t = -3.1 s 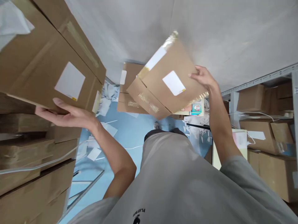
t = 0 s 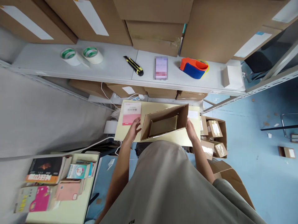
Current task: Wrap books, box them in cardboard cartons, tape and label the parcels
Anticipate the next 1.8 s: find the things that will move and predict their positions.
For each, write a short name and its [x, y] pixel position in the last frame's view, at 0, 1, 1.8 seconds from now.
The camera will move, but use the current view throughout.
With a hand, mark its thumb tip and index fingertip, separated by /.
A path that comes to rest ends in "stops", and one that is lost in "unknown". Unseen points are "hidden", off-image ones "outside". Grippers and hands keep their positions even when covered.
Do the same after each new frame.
brown carton with yellow-marked white label: [164, 123] [162, 123] [159, 126]
left hand: [139, 119]/[141, 117] [150, 127]/[145, 114] [142, 143]/[142, 128]
right hand: [187, 118]/[181, 114] [183, 121]/[177, 122] [181, 124]/[177, 121]

